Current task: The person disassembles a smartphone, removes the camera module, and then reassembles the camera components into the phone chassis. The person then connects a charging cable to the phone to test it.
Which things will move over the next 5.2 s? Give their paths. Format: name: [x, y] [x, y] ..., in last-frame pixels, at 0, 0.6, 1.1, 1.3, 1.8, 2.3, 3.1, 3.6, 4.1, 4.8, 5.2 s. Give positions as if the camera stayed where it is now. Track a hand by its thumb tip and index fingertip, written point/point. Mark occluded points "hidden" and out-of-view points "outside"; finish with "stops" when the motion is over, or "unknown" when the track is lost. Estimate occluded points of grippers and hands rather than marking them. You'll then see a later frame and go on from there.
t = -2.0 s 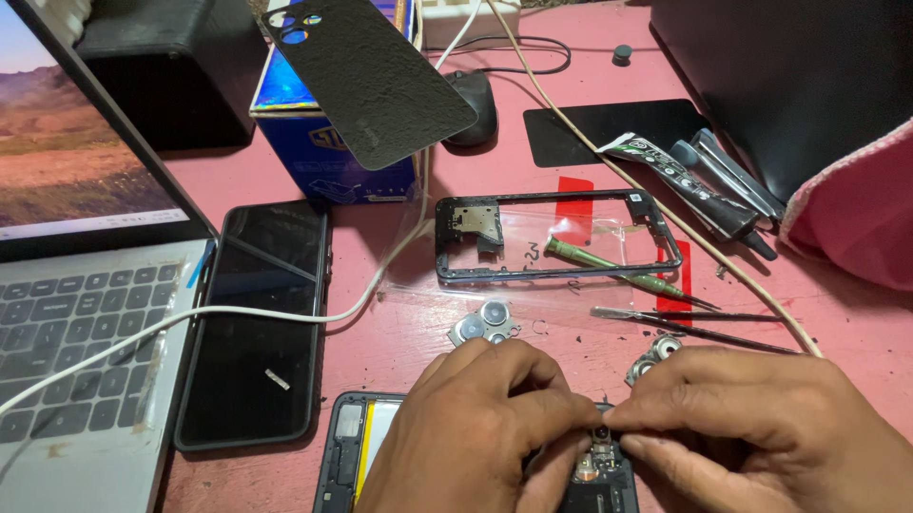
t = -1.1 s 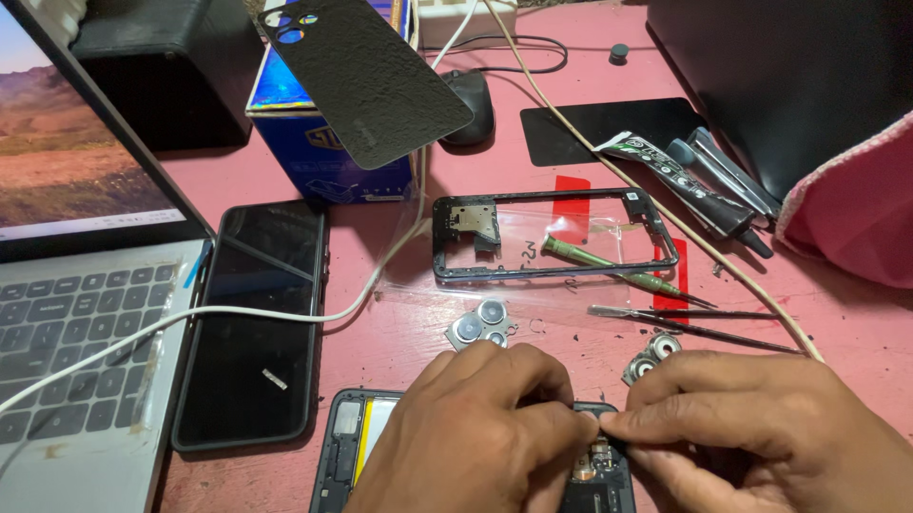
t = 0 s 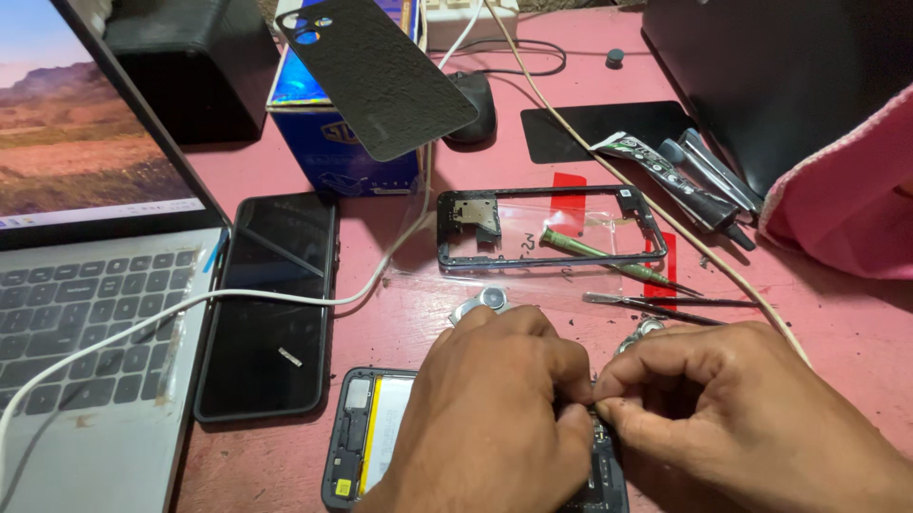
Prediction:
camera lens cover with white rings: [639, 333] [639, 333] [639, 333] [639, 333] [638, 354] [637, 369] [584, 415] [565, 416] [567, 414] [573, 413] [573, 419]
left hand: [580, 417]/[576, 403] [567, 403]/[565, 371] [564, 408]/[569, 380] [567, 408]/[571, 379] [580, 409]/[574, 375] [577, 403]/[573, 380] [548, 428]/[567, 376] [538, 434]/[554, 403] [541, 430]/[549, 398] [545, 432]/[549, 406] [545, 431]/[576, 400]
right hand: [615, 416]/[607, 406] [610, 410]/[621, 411] [613, 416]/[620, 404] [612, 421]/[626, 411] [666, 365]/[664, 344] [671, 385]/[640, 333] [622, 423]/[608, 395] [623, 425]/[598, 396] [620, 427]/[603, 400] [614, 424]/[600, 408] [622, 427]/[612, 414]

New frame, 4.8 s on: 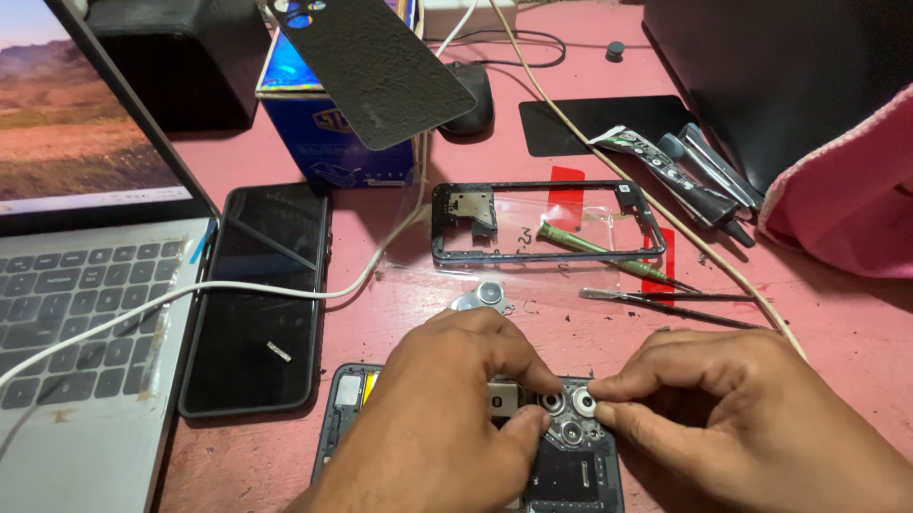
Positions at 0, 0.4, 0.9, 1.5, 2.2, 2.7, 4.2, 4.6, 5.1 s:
left hand: [540, 431]/[544, 405] [540, 430]/[571, 399] [570, 440]/[570, 404] [571, 437]/[572, 392] [559, 421]/[553, 394] [560, 433]/[550, 413] [561, 445]/[557, 403] [563, 444]/[559, 398] [566, 443]/[554, 412]
right hand: [610, 423]/[596, 407] [617, 426]/[607, 413] [666, 411]/[620, 400] [668, 447]/[619, 411] [638, 444]/[605, 417] [606, 443]/[626, 439] [632, 420]/[609, 408] [619, 403]/[628, 405] [610, 396]/[630, 409]

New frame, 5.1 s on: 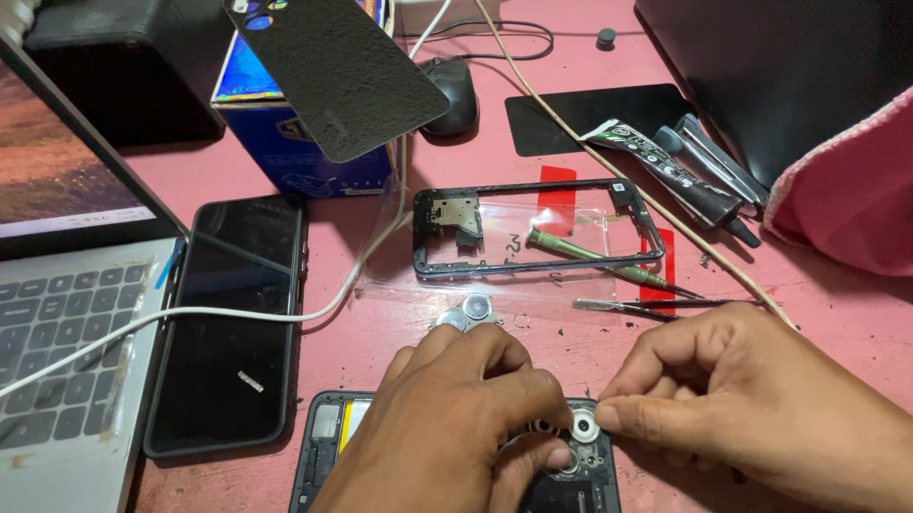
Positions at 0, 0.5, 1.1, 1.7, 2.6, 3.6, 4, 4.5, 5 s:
camera lens cover with white rings: [569, 435] [574, 436] [573, 439] [574, 436] [568, 429] [577, 414] [582, 423] [582, 426] [559, 439]
left hand: [561, 465]/[548, 432] [545, 463]/[554, 454] [549, 456]/[555, 431] [553, 462]/[556, 420] [557, 468]/[580, 443] [552, 463]/[540, 453] [565, 447]/[529, 474] [547, 486]/[563, 454] [452, 371]/[456, 338]
right hand: [608, 409]/[630, 422] [605, 411]/[634, 420] [597, 409]/[630, 425] [593, 410]/[628, 434] [623, 349]/[612, 386] [590, 407]/[607, 425] [600, 421]/[608, 431] [593, 424]/[607, 418] [592, 477]/[575, 416]

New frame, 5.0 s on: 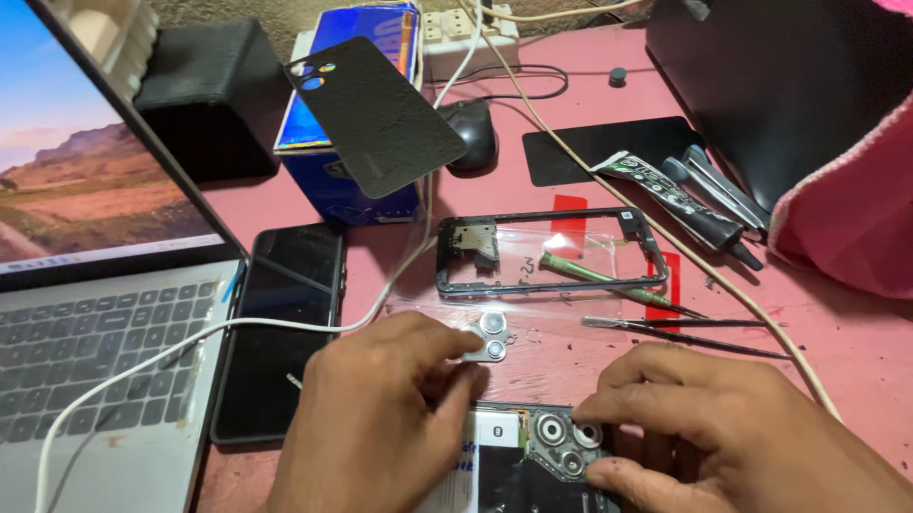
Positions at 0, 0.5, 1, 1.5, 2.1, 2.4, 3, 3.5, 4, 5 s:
camera lens cover with white rings: [566, 440] [575, 440] [648, 343] stops
silver camera cover with glass lenses: [485, 336] [485, 337] [494, 334] [498, 350] [494, 351] [494, 350] [490, 352] [490, 353] [518, 387] [561, 441]
left hand: [470, 378]/[474, 348] [479, 372]/[464, 329] [476, 358]/[470, 338] [481, 366]/[490, 335] [475, 370]/[487, 342] [473, 369]/[485, 342] [467, 373]/[483, 343] [470, 373]/[482, 341] [500, 409]/[523, 358] [529, 447]/[542, 415]
right hand: [601, 480]/[586, 423] [595, 468]/[610, 432] [682, 333]/[683, 318] [618, 438]/[595, 425] [630, 440]/[620, 425] [628, 431]/[626, 415] [646, 429]/[648, 405] [640, 432]/[639, 404] [642, 383]/[631, 363] [612, 444]/[593, 418]

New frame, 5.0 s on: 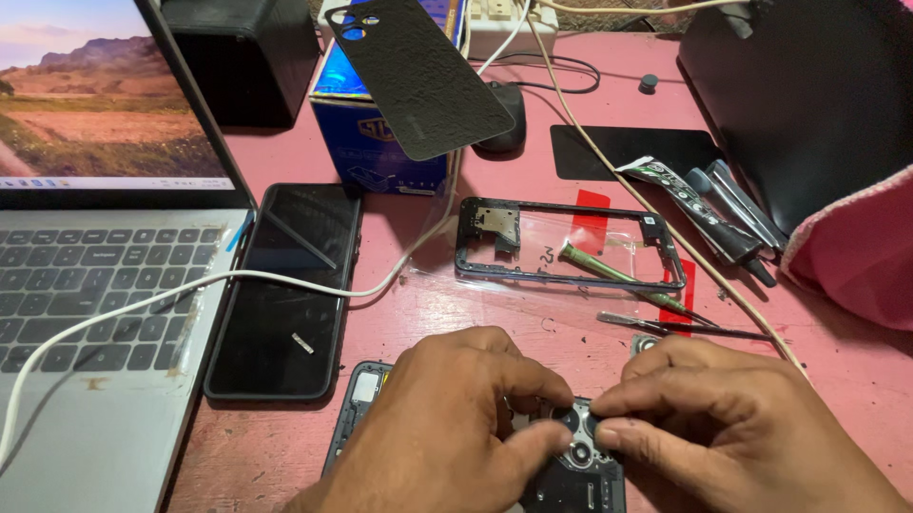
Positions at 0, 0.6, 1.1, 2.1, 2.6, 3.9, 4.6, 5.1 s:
silver camera cover with glass lenses: [579, 433] [593, 442] [603, 437] [590, 411] [578, 421] [596, 425] [583, 413] [615, 438]
green screwdriver: [625, 281] [625, 281] [625, 281] [636, 280] [666, 275] [702, 307] [739, 312] [865, 339]
left hand: [554, 435]/[568, 405] [553, 445]/[592, 416] [599, 453]/[601, 417] [605, 439]/[604, 416] [582, 425]/[604, 433] [634, 452]/[621, 436] [605, 435]/[586, 414] [583, 458]/[605, 435]
right hand: [620, 443]/[602, 415] [629, 422]/[630, 414] [624, 423]/[626, 416] [718, 314]/[695, 300] [696, 339]/[681, 314] [707, 323]/[726, 302] [718, 305]/[718, 271] [651, 437]/[638, 413]

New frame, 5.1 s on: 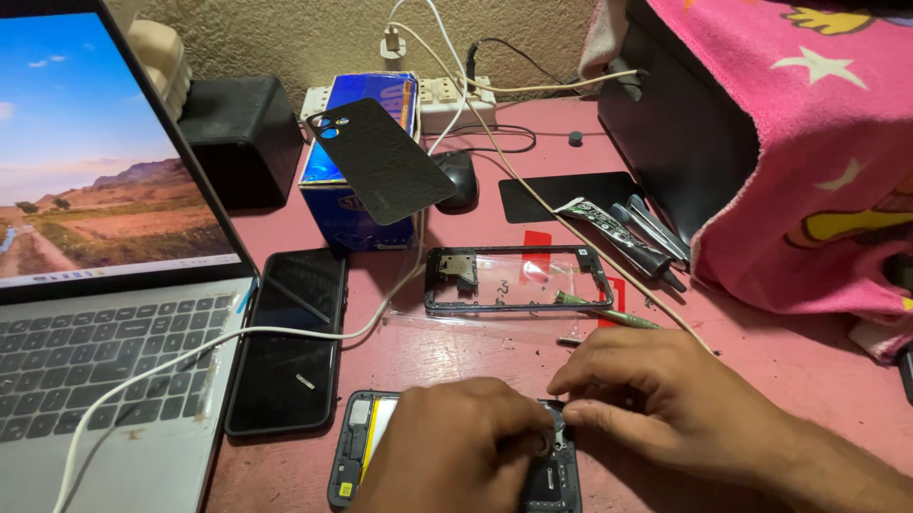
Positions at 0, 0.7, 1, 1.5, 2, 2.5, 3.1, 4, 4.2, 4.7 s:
black smartphone with its back removed: [454, 452] [457, 454] [508, 378] [482, 382] [484, 360] [468, 283] [476, 354] [459, 354] [456, 354] [498, 398]
white charging cable: [290, 331] [290, 331] [290, 331] [290, 331] [290, 331] [290, 331] [307, 320] [440, 281] [473, 259] [537, 192]
left hand: [526, 444]/[542, 424] [475, 509]/[531, 443] [469, 437]/[518, 350] [458, 363]/[505, 306] [468, 373]/[478, 308] [479, 342]/[487, 304] [467, 347]/[468, 302] [439, 326]/[440, 302] [439, 322]/[443, 309] [490, 370]/[493, 323]
right hand: [575, 418]/[565, 401] [576, 389]/[573, 372] [580, 410]/[543, 345] [543, 470]/[518, 365] [566, 408]/[565, 319] [301, 450]/[264, 398] outside [737, 161]/[747, 142] [759, 183]/[767, 191] [804, 154]/[831, 156]

